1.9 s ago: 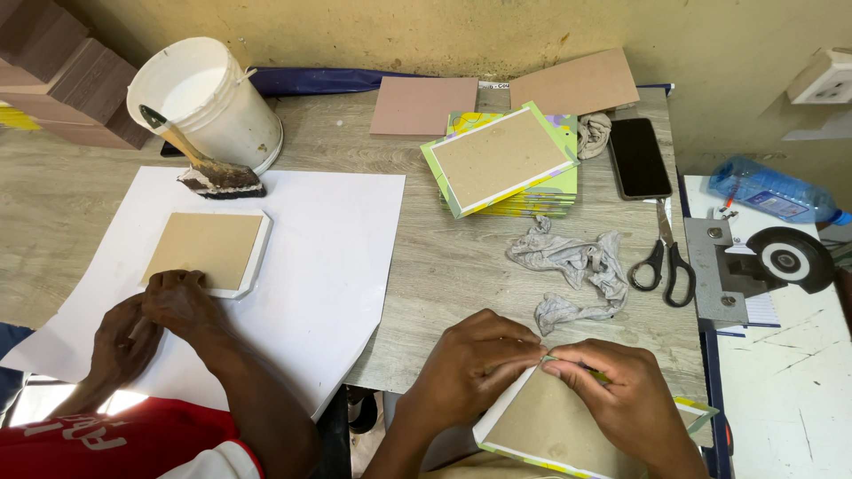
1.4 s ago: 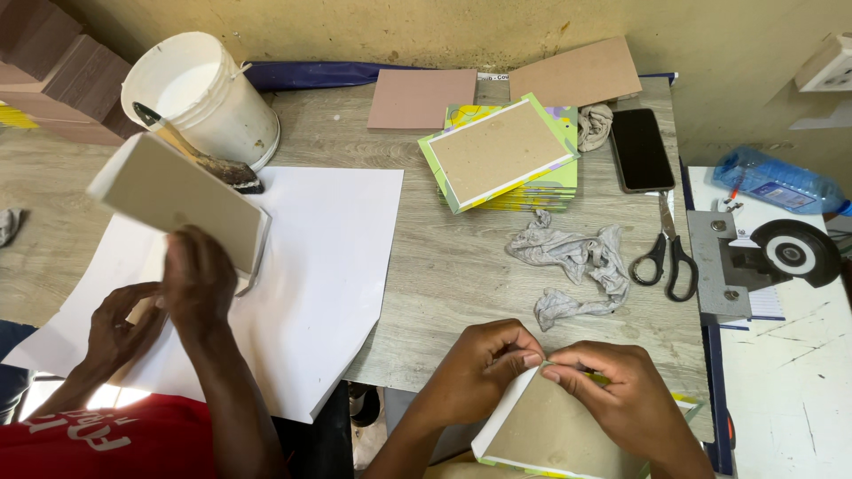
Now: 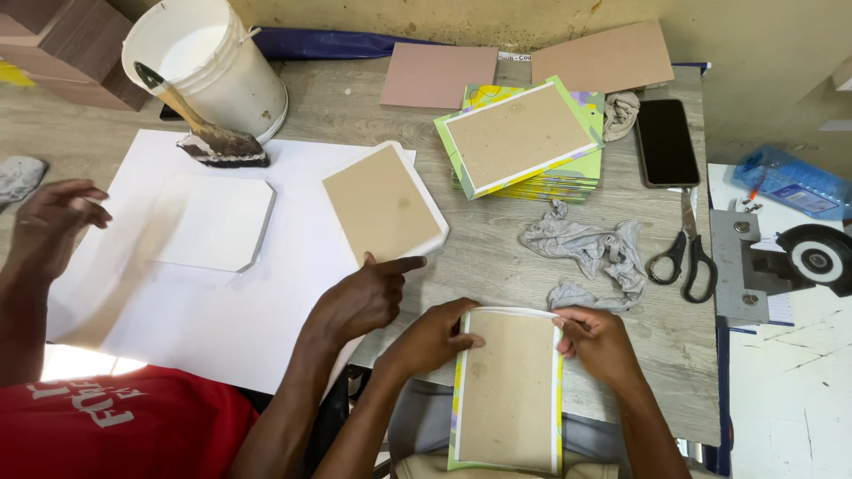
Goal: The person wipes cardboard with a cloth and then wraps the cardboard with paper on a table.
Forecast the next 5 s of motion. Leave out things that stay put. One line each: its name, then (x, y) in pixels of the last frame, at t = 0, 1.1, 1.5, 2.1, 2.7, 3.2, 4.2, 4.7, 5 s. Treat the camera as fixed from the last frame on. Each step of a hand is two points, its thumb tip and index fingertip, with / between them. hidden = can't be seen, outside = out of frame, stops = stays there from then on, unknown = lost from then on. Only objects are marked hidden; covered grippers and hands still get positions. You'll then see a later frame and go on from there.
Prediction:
cardboard wrapped in green patterned paper: (507, 390) (493, 345) (487, 355) (489, 355) (488, 354) (490, 353) (535, 370) (596, 319) (664, 198)
cardboard wrapped in green patterned paper: (518, 137) (518, 137) (518, 137) (518, 137) (518, 137) (518, 137) (518, 137) (515, 134) (512, 217)
crumpled grey cloth: (588, 253) (588, 253) (579, 244) (560, 234) (553, 229) (596, 260) (614, 280) stops
left hand: (477, 341)/(486, 315) (499, 298)/(524, 276) (501, 307)/(511, 305) (490, 310)/(498, 313) (476, 320)/(493, 312) (477, 311)/(487, 293) (480, 294)/(462, 334) (474, 172)/(477, 178) (476, 258)/(481, 237)
right hand: (558, 323)/(548, 315) (537, 335)/(536, 299) (506, 279)/(496, 250) (485, 267)/(485, 266) (488, 273)/(486, 275) (626, 337)/(616, 305) (611, 299)/(589, 300) (732, 302)/(700, 295) (633, 342)/(627, 312)

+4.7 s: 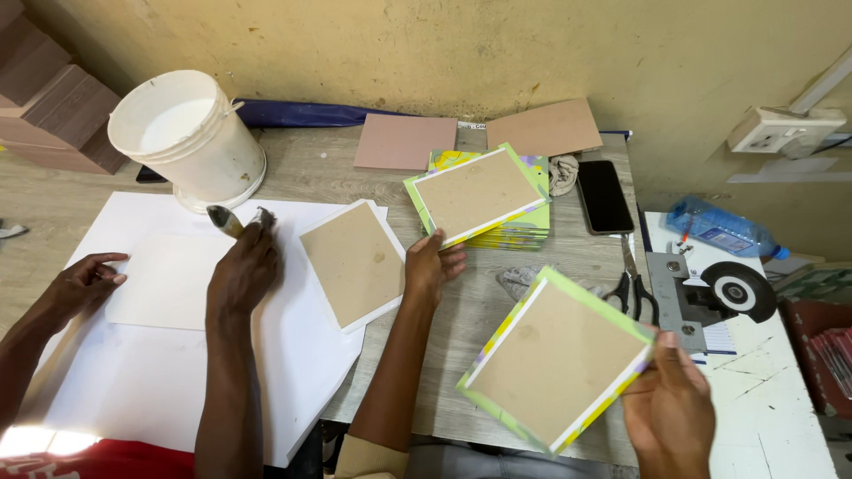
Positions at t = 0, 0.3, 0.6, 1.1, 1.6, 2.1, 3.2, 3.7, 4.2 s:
cardboard wrapped in green patterned paper: (559, 359) (595, 251) (471, 287) (479, 339) (468, 338) (473, 334) (486, 214) (489, 194) (489, 194)
cardboard wrapped in green patterned paper: (475, 196) (477, 269) (464, 295) (476, 325) (467, 327) hidden hidden hidden hidden
left hand: (441, 230)/(444, 234) (446, 308)/(450, 288) (439, 319)/(435, 297) (424, 342)/(413, 314) (413, 341)/(416, 339) (414, 352)/(413, 346) (410, 251)/(425, 247) (342, 319)/(348, 305) (319, 319)/(318, 312)
right hand: (667, 336)/(642, 331) (583, 376)/(575, 349) (475, 353)/(472, 328) (521, 330)/(524, 298) (513, 328)/(519, 317) (512, 339)/(522, 339) (550, 258)/(543, 271) (546, 287)/(537, 306) (541, 324)/(533, 343)

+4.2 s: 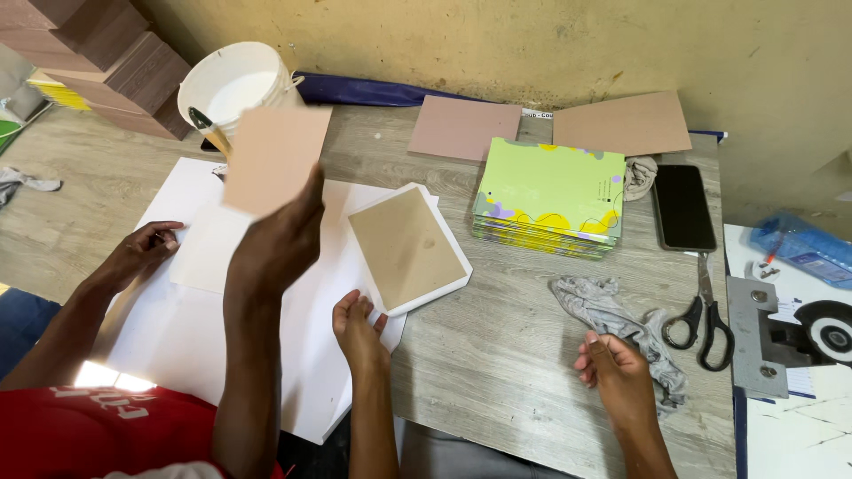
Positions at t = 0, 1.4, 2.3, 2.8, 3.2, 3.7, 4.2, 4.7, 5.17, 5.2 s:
cardboard with white-backed green paper: (407, 249) (512, 388) (508, 374) (510, 378) (507, 374) (512, 378) (502, 374) stops
crumpled grey cloth: (615, 319) (615, 319) (615, 319) (604, 288) (607, 289) (604, 291) (592, 288) (586, 290) (567, 282) (574, 286)
left hand: (359, 301)/(358, 294) (478, 335)/(489, 306) (524, 359)/(542, 323) (519, 366)/(537, 343) (518, 360)/(528, 322) (521, 346)/(521, 328) (509, 357)/(501, 314) (508, 357)/(494, 314) (505, 348)/(491, 332) (505, 349)/(490, 330)
right hand: (590, 336)/(578, 354) (567, 373)/(551, 360) (548, 369)/(556, 345) (532, 315)/(528, 311) (549, 331)/(538, 337) (529, 332)/(523, 339) (512, 318)/(513, 331) (517, 311)/(507, 320) (511, 316)/(511, 321) (531, 325)/(529, 329)

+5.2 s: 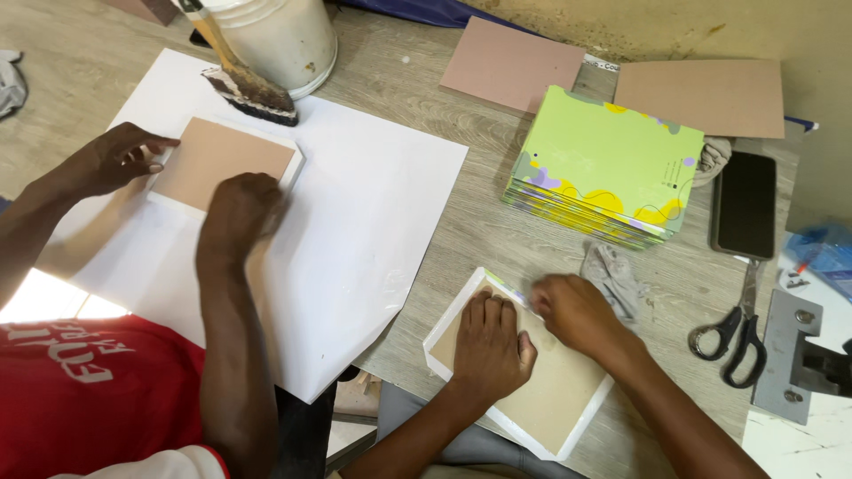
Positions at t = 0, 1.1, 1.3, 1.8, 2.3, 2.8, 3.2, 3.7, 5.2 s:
cardboard with white-backed green paper: (519, 363) (519, 365) (517, 365) (526, 377) (547, 366) (537, 400) (540, 346) (538, 375) (534, 382)
crumpled grey cloth: (612, 279) (706, 332) (727, 323) (727, 323) (727, 323) (727, 323) (727, 323) (740, 322) (686, 320)
left hand: (524, 336)/(510, 313) (523, 334)/(505, 315) (519, 331)/(504, 312) (504, 336)/(509, 312) (496, 356)/(516, 343) (500, 344)/(518, 321) (504, 283)/(511, 272) (557, 363)/(589, 335) (548, 360)/(542, 323)
right hand: (553, 312)/(553, 317) (666, 377)/(666, 386) (606, 341)/(599, 337) (537, 304)/(541, 326) (596, 387)/(603, 425) (577, 383)/(588, 356) (579, 336)/(598, 313) (670, 373)/(676, 345) (555, 328)/(541, 332)

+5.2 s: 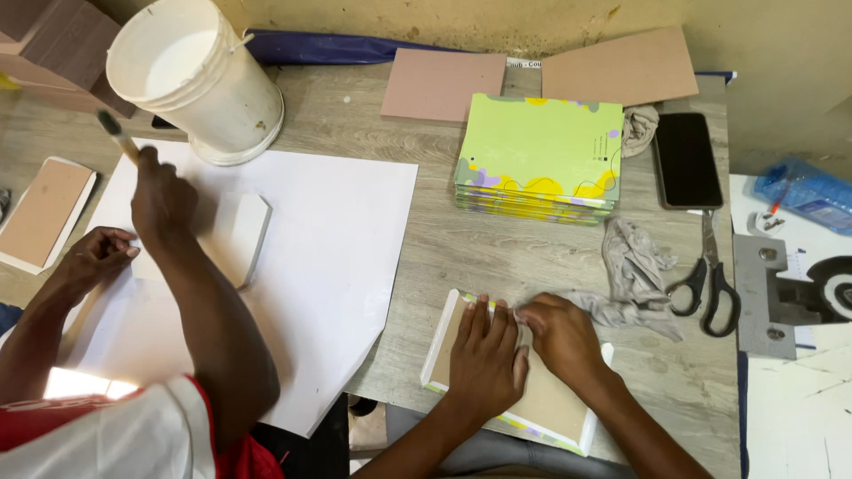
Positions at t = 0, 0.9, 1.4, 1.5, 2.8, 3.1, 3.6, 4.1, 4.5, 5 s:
cardboard with white-backed green paper: (516, 373) (511, 371) (512, 375) (509, 377) (590, 462) (588, 453) (534, 389) (492, 411) (499, 423) (503, 418)
crumpled grey cloth: (628, 279) (575, 257) (641, 273) (656, 295) stops
left hand: (524, 348)/(513, 314) (509, 338)/(490, 329) (484, 339)/(482, 331) (476, 337)/(471, 324) (509, 392)/(518, 368) (517, 377)/(508, 388) (418, 397)/(460, 401) (404, 363)/(406, 392) (404, 354)/(404, 392) (415, 359)/(469, 341)
right hand: (532, 317)/(520, 324) (515, 312)/(518, 321) (609, 327)/(613, 313) (566, 320)/(560, 308) (524, 371)/(516, 378) (523, 385)/(516, 389) (592, 304)/(585, 314) (589, 340)/(576, 368) (592, 354)/(566, 352) (604, 341)/(583, 352)

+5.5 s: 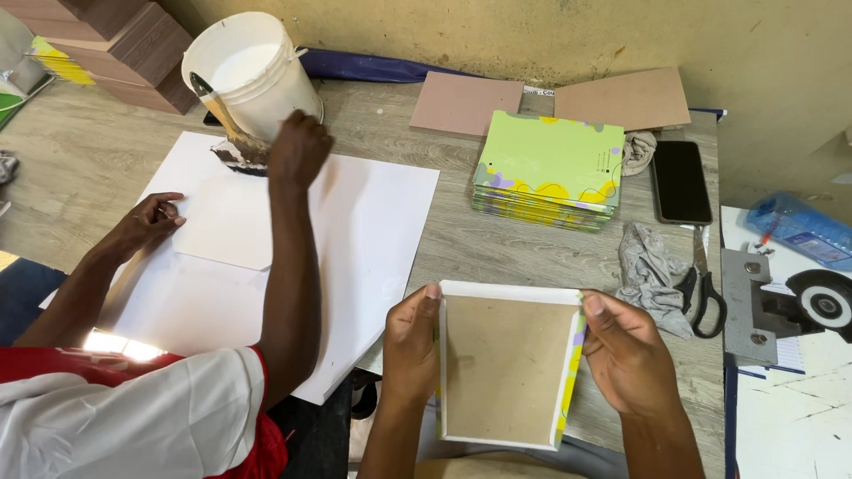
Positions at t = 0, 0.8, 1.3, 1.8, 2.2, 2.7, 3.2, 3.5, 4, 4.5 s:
cardboard with white-backed green paper: (507, 366) (490, 342) (487, 344) (475, 348) (471, 350) (468, 348) (475, 347) (474, 349) (477, 346) (514, 341)
crumpled grey cloth: (652, 274) (652, 274) (652, 274) (564, 250) (564, 258) (573, 271) (618, 299) (659, 276) (643, 280) (643, 280)
left hand: (434, 285)/(434, 328) (493, 279)/(485, 255) (510, 296)/(522, 272) (512, 312)/(512, 301) (496, 313)/(497, 313) (491, 312)/(493, 311) (492, 297)/(480, 272) (489, 295)/(477, 270) (485, 290)/(467, 259) (472, 264)/(455, 305)
right hand: (589, 303)/(572, 322) (537, 302)/(543, 279) (516, 321)/(535, 291) (520, 285)/(518, 282) (549, 315)/(544, 317) (544, 323)/(548, 327) (617, 322)/(618, 316) (692, 323)/(710, 289) (538, 304)/(539, 296) (595, 273)/(592, 308)

